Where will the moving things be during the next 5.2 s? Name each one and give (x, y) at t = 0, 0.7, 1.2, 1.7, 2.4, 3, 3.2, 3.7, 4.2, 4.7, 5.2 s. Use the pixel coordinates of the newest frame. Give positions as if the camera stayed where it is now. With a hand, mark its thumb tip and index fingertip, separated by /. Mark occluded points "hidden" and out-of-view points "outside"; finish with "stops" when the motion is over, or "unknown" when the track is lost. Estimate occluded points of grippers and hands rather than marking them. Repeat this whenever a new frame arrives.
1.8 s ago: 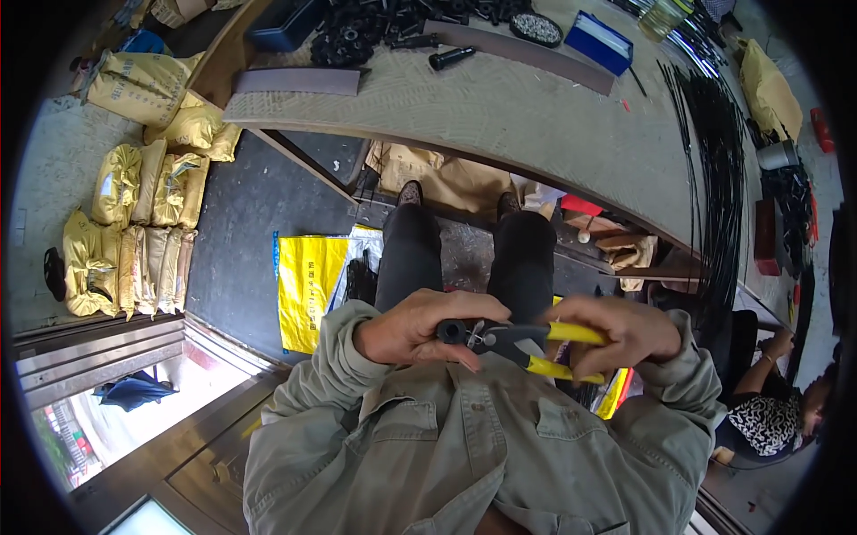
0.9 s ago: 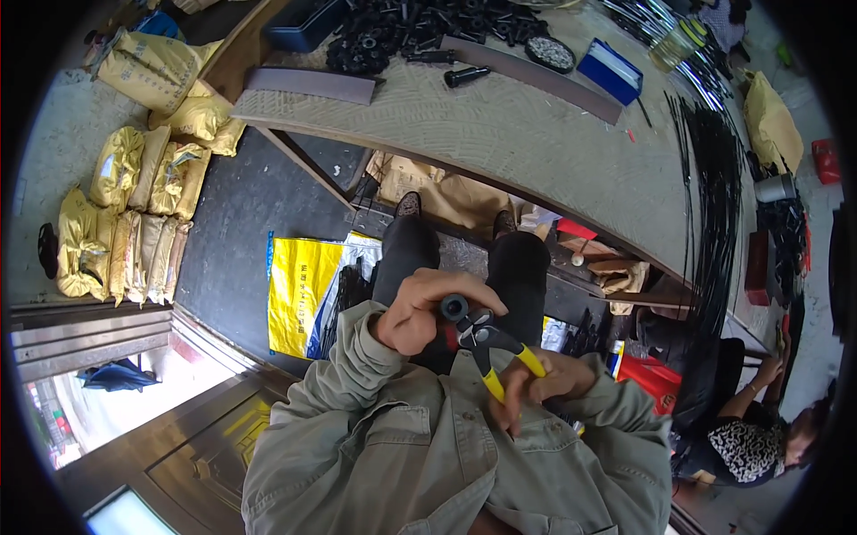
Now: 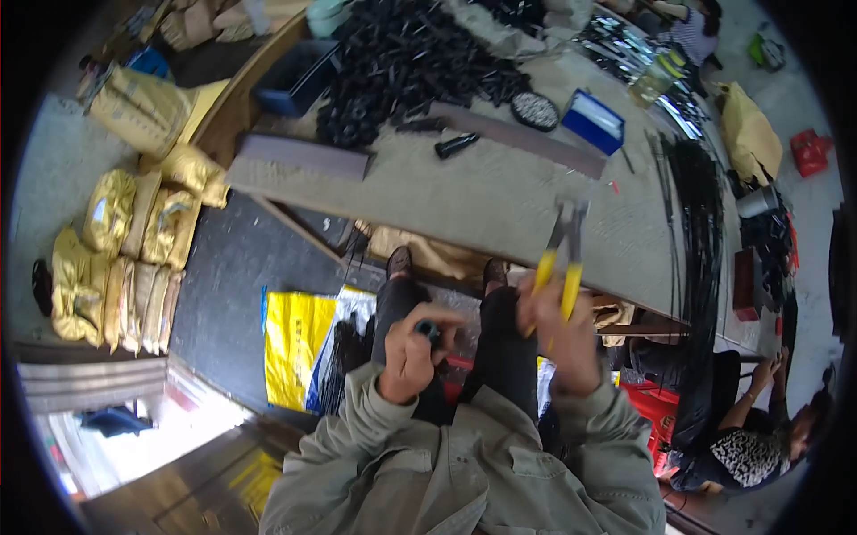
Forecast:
yellow-handled end-cutting pliers: (561, 257) (536, 86) (543, 275) (506, 382) (500, 358) (477, 377) (481, 373) (479, 367) (496, 393) (507, 341) (606, 215)
black umbrella rib assembly with plastic runner: (427, 330) (424, 322) (430, 341) (451, 394) (404, 389) (404, 388) (406, 385) (410, 379) (410, 387) (352, 360) (247, 337)
left hand: (411, 336)/(459, 318) (414, 324)/(454, 315) (411, 345)/(460, 333) (439, 405)/(470, 371) (378, 404)/(431, 374) (381, 402)/(431, 364) (383, 397)/(436, 355) (401, 388)/(436, 341) (390, 402)/(446, 363) (337, 349)/(347, 304) (247, 352)/(233, 321)
right hand: (531, 304)/(525, 306) (545, 110)/(552, 107) (474, 336)/(487, 334) (469, 394)/(477, 378) (436, 388)/(445, 368) (514, 375)/(505, 346) (527, 363)/(511, 330) (523, 372)/(522, 354) (536, 423)/(517, 401) (523, 365)/(519, 334) (633, 224)/(643, 204)

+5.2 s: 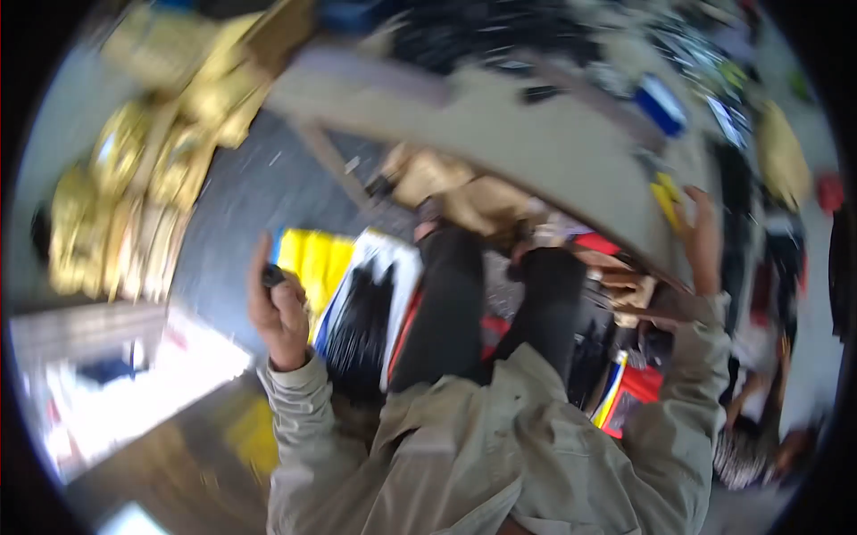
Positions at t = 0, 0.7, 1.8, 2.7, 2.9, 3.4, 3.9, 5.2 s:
bunch of thin black umbrella ribs: hidden hidden (719, 220) hidden (774, 160) (757, 90) (695, 58) (687, 121)
left hand: (272, 295)/(259, 258) (465, 290)/(464, 264) (471, 297)/(472, 283) (474, 295)/(474, 284) (474, 295)/(472, 286) (759, 203)/(746, 169) (724, 18)/(716, 22) (726, 65)/(707, 77)
right hand: (681, 207)/(692, 190) (711, 223)/(721, 221) (716, 217)/(717, 220) unknown

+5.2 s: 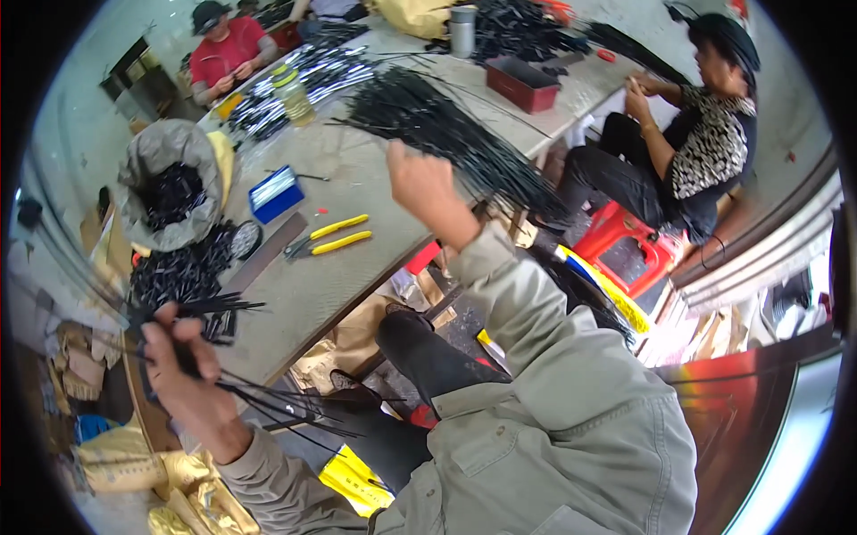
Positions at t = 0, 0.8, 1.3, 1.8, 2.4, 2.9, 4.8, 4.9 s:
bunch of thin black umbrella ribs: (181, 350) (177, 294) (201, 311) (217, 331) (223, 373) (284, 352) (275, 323) (276, 324)
left hand: (143, 329)/(163, 308) (197, 296)/(194, 272) (209, 314)/(218, 283) (203, 333)/(219, 305) (239, 369)/(240, 352) (217, 269)/(208, 238) (286, 343)/(275, 306) (287, 343)/(275, 307)
right hand: (401, 168)/(403, 159) (317, 64)/(323, 65) (271, 317)/(277, 318) (264, 374)/(268, 371) (295, 412)/(292, 418) (315, 384)/(304, 385) (258, 188)/(256, 190) (254, 199)/(251, 201)

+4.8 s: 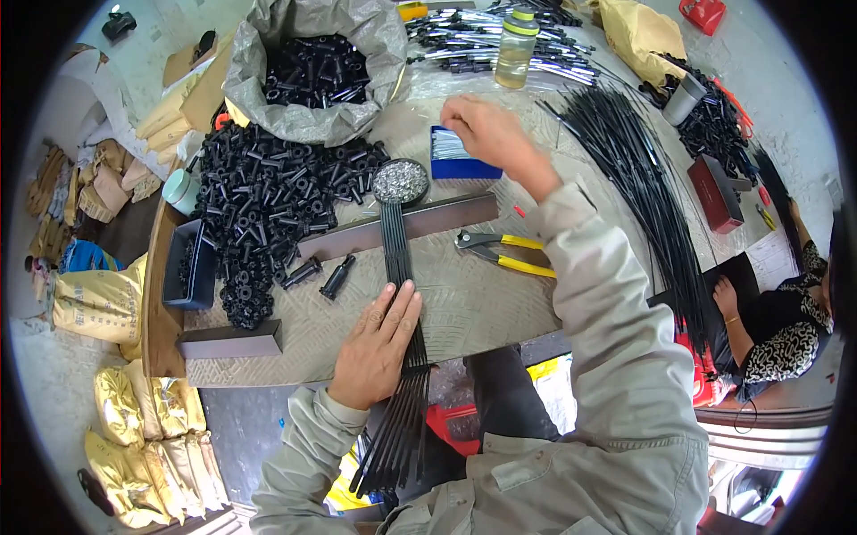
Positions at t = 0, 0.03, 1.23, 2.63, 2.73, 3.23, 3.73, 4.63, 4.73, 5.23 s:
bunch of thin black umbrella ribs: (404, 314) (405, 316) (400, 313) (403, 317) (403, 316) (407, 320) (406, 323) (411, 334) (413, 337) (413, 329)
left hand: (407, 344)/(417, 296) (407, 344)/(416, 297) (397, 340)/(411, 299) (408, 345)/(413, 301) (415, 352)/(413, 300) (434, 369)/(424, 303) (435, 369)/(424, 303) (448, 386)/(421, 311) (449, 392)/(422, 316) (451, 382)/(423, 312)
right hand: (452, 132)/(446, 132) (442, 142)/(435, 142) (425, 197)/(419, 198) (419, 197)/(412, 191) (428, 191)/(422, 186) (435, 196)/(433, 196) (416, 198)/(419, 199) (469, 134)/(470, 134) (467, 127)/(468, 128) (432, 203)/(423, 206)

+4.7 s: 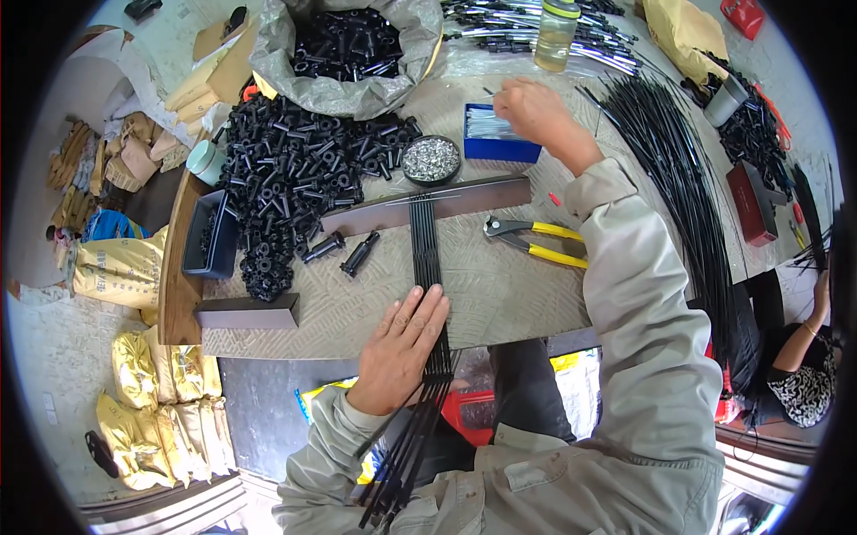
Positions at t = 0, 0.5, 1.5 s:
right hand: (504, 107)/(504, 109) (463, 184)/(454, 185) (468, 178)/(463, 184)

